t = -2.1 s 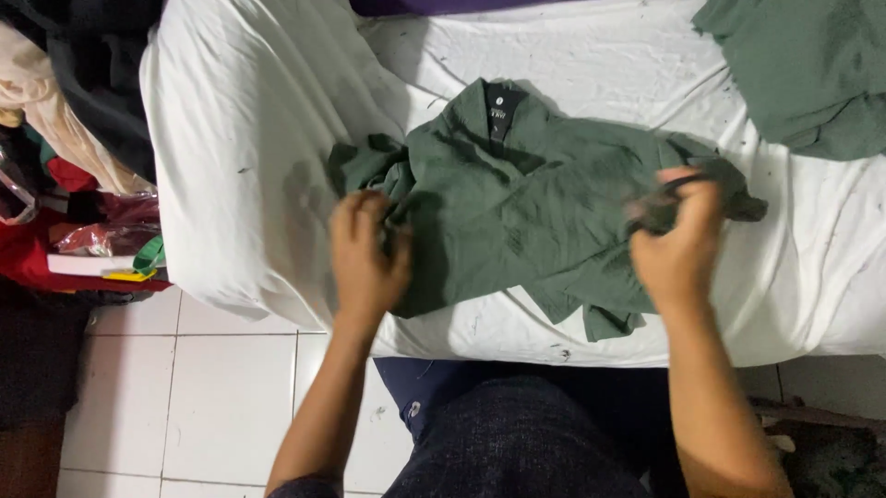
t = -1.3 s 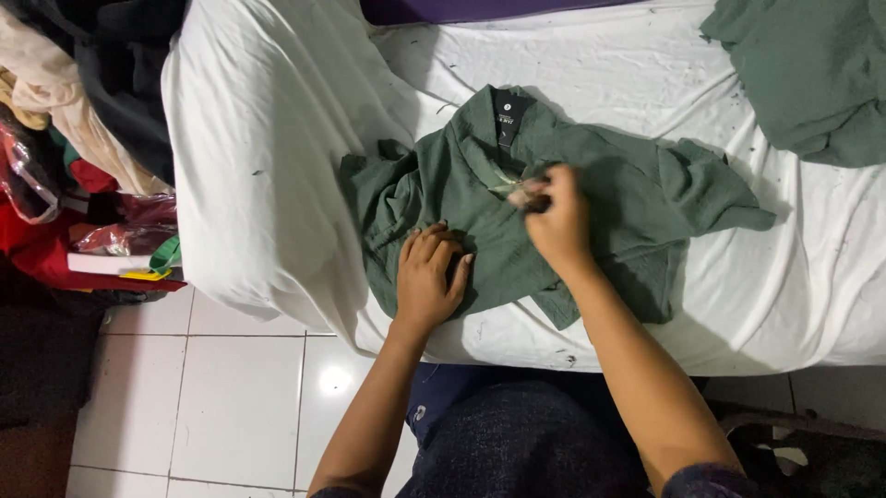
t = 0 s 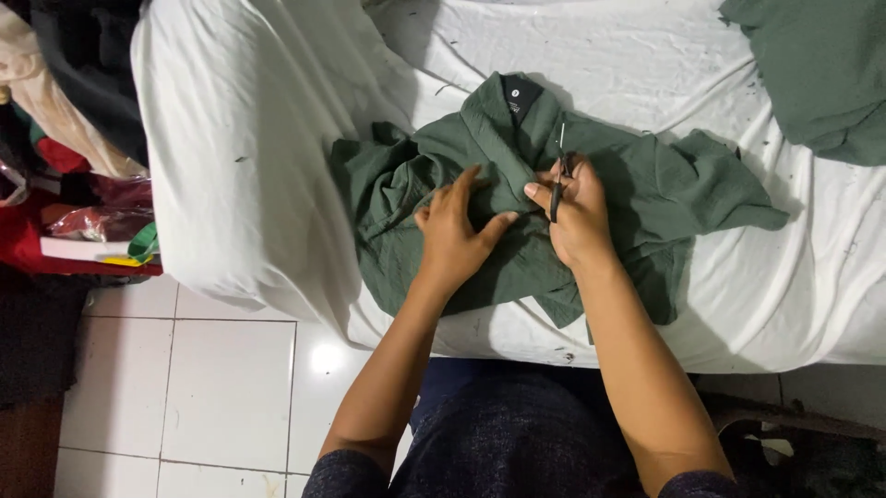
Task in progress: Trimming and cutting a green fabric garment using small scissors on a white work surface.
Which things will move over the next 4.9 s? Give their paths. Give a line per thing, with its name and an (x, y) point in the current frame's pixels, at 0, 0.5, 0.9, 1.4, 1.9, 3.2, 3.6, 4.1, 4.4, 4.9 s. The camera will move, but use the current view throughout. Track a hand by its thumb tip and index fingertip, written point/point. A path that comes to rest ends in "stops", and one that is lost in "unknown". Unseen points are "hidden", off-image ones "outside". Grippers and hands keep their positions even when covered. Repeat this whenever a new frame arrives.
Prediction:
small black-handled scissors: (559, 173) (578, 199) (560, 226) (537, 235) (536, 234) (560, 196) (562, 200) (559, 197) (557, 197) (526, 249)
left hand: (509, 216)/(479, 172) (504, 214)/(499, 188) (498, 207)/(498, 188) (490, 201)/(497, 198) (490, 202)/(495, 206) (479, 201)/(479, 184) (503, 201)/(505, 193) (495, 198)/(495, 197) (488, 198)/(488, 199) (489, 197)/(488, 199)
right hand: (526, 184)/(555, 169) (536, 218)/(590, 160) (548, 233)/(581, 218) (546, 246)/(570, 240) (544, 242)/(567, 241) (541, 211)/(572, 195) (541, 214)/(572, 197) (539, 213)/(572, 196) (538, 215)/(571, 201) (519, 251)/(516, 282)

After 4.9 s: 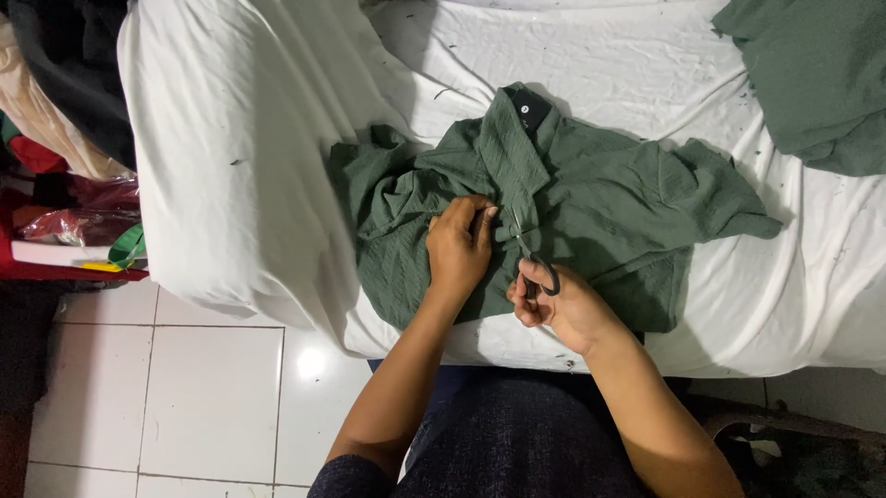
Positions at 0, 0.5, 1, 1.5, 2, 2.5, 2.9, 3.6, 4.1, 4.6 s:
small black-handled scissors: (527, 259) (517, 250) (514, 248) (567, 226) (539, 201) (549, 206) stops
left hand: (490, 206)/(489, 209) (488, 203)/(488, 207) (487, 207)/(487, 210) (470, 216)/(479, 226) (476, 212)/(474, 189) (449, 234)/(454, 233) (414, 202)/(388, 178) (358, 186)/(364, 194) (397, 214)/(403, 215) (402, 215)/(395, 215)
right hand: (521, 261)/(517, 292) (515, 252)/(515, 289) (509, 244)/(510, 282) (543, 239)/(552, 247) (537, 216)/(555, 212) (547, 221)/(564, 212) (548, 219)/(565, 211) (549, 215)/(568, 208) (542, 211)/(566, 208) (541, 211)/(565, 209)

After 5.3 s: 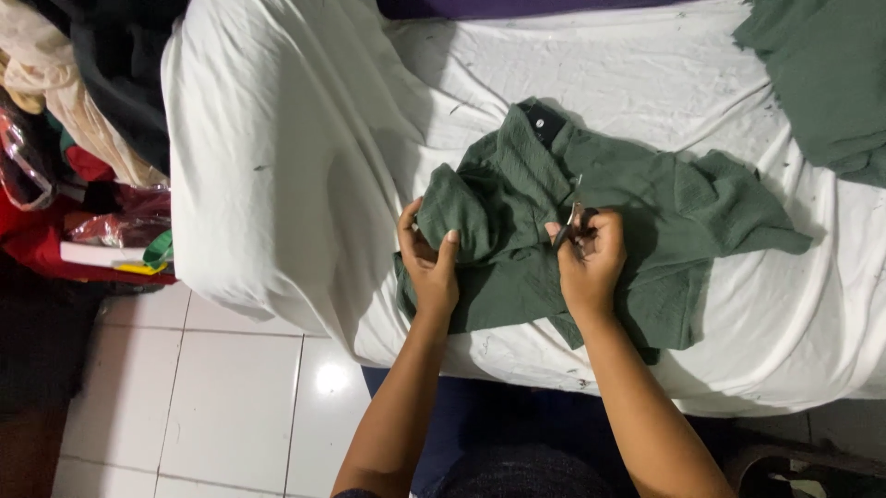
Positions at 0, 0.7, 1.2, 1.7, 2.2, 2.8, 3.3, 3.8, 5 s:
green collared shirt: (556, 232) (583, 233) (587, 233) (586, 232) (574, 223) (582, 232) (564, 256) (560, 252) (523, 264)
small black-handled scissors: (572, 221) (520, 235) (524, 236) (536, 255) (569, 244) (540, 274) (655, 174) (645, 142) (660, 248)
left hand: (445, 227)/(412, 199) (456, 235)/(425, 208) (465, 246)/(434, 217) (464, 241)/(448, 212) (425, 308)/(399, 292) (485, 242)/(467, 195) (392, 217)/(383, 191) (462, 178)/(455, 160) (401, 271)/(401, 205)
right hand: (551, 219)/(579, 225) (503, 241)/(531, 231) (502, 242)/(536, 237) (510, 250)/(543, 242) (551, 243)/(586, 238) (519, 272)/(543, 262) (632, 189)/(685, 163) (642, 172)/(677, 142) (638, 261)/(696, 236)

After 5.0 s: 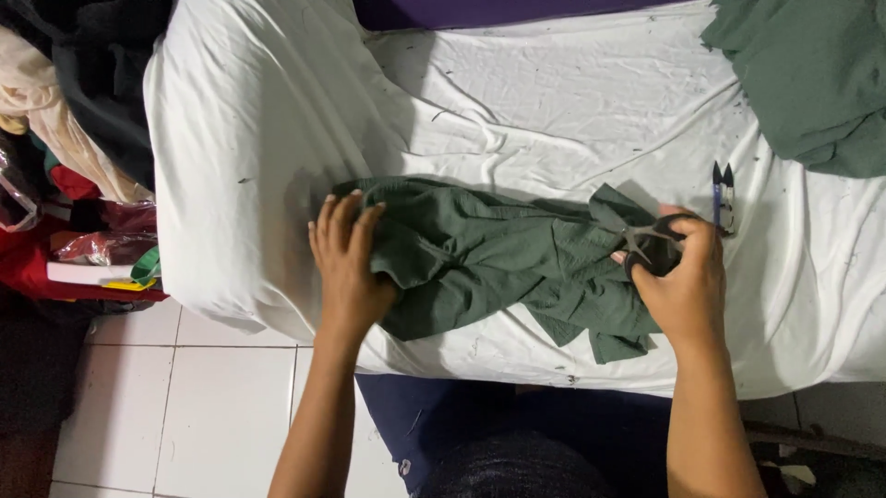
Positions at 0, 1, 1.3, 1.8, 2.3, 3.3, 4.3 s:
green collared shirt: (505, 260) (514, 258) (505, 259) (507, 257) (512, 257) (491, 252) (495, 245)
small black-handled scissors: (637, 238) (635, 263) (652, 274) (677, 266) (684, 287) (519, 257) (647, 250)
left hand: (388, 273)/(384, 207) (496, 242)/(502, 231) (476, 235)/(486, 234) (471, 235)/(481, 231) (464, 233)/(472, 233) (463, 235)/(469, 239) (480, 265)/(468, 249)
right hand: (617, 252)/(670, 225) (612, 260)/(651, 257) (626, 260)/(669, 264) (637, 247)/(670, 254) (654, 271)/(708, 277) (491, 260)/(514, 245) (592, 257)/(639, 226)

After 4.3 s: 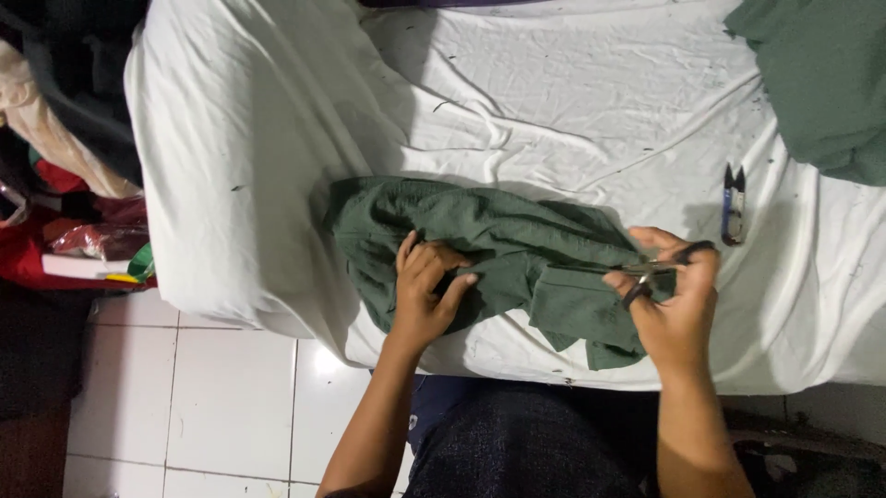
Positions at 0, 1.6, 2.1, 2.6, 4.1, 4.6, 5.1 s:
green collared shirt: (498, 259) (471, 206) (470, 203) (479, 212) (490, 190) (486, 199) (487, 200)
small black-handled scissors: (653, 270) (664, 237) (673, 232) (692, 236) (514, 359) (596, 304) (549, 236)
left hand: (482, 279)/(471, 262) (592, 461)/(621, 437) unknown
right hand: (597, 273)/(646, 243) (620, 226)/(648, 230) (612, 229)/(657, 230) (643, 229)/(689, 227) (507, 356)/(529, 340) (556, 310)/(600, 265) (536, 243)/(567, 220)

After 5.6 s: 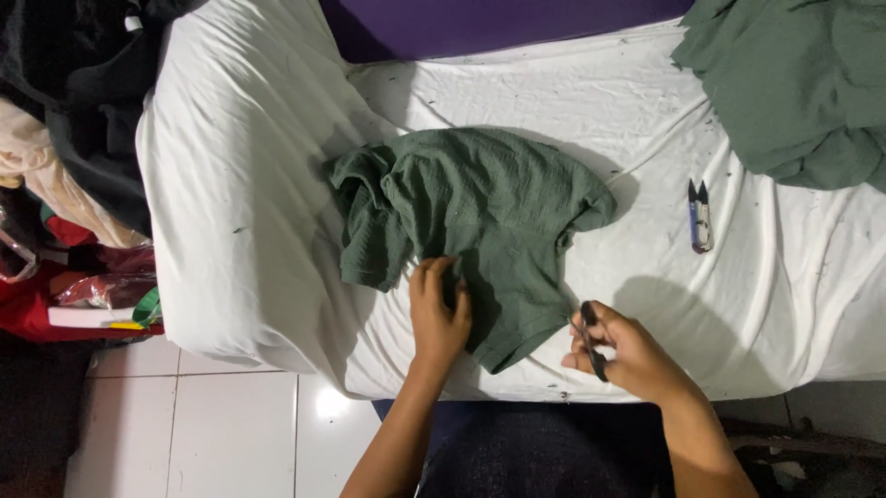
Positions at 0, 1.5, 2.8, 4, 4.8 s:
green collared shirt: (473, 227) (475, 226) (469, 222) (477, 224) (511, 176)
small black-handled scissors: (588, 340) (602, 321) (466, 212) (618, 244) (610, 179)
left hand: (463, 286)/(451, 258) (456, 225)/(452, 209) (427, 226)/(417, 210) (417, 226)/(406, 229) (389, 193)/(393, 204)
right hand: (562, 364)/(572, 333) (578, 344)/(609, 277) (461, 216)/(477, 194) (589, 238)/(626, 234) (579, 185)/(630, 161)

